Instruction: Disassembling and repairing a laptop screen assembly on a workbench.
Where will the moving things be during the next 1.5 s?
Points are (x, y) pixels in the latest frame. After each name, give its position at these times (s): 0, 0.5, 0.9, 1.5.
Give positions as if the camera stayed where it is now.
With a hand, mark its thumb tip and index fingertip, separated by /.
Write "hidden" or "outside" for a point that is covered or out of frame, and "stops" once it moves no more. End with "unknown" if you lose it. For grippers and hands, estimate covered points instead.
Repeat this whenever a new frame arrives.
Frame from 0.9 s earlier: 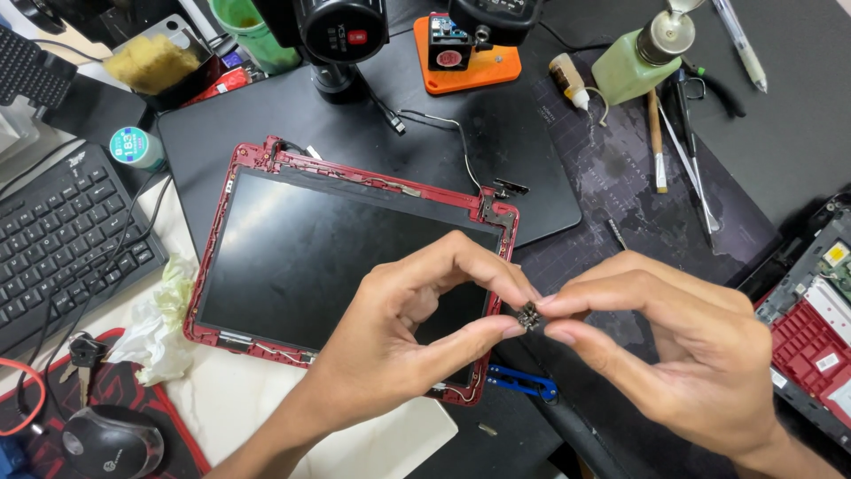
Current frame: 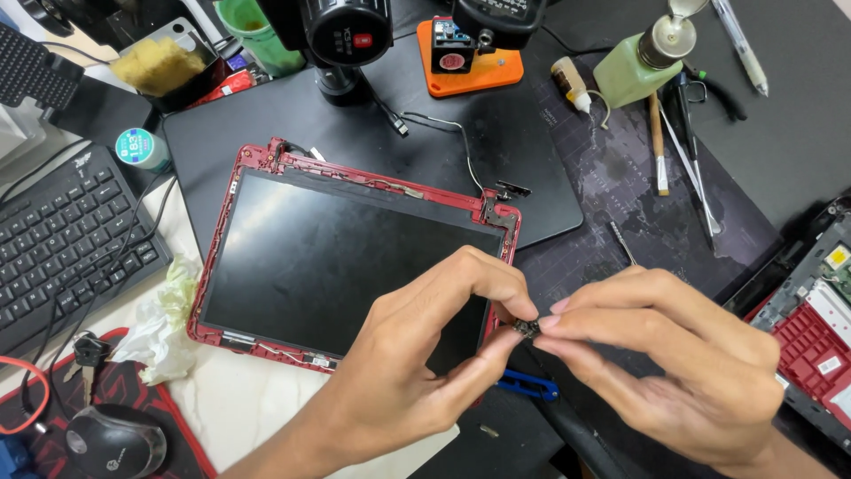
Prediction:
small black hinge mount fragment: (528, 327) (523, 322) (499, 279) (477, 241)
left hand: (514, 345)/(515, 306) (511, 338)/(509, 301) (493, 299)/(485, 263) (471, 265)/(482, 227)
right hand: (543, 339)/(565, 307) (544, 325)/(562, 302) (511, 288)/(504, 262) (543, 258)/(526, 233)

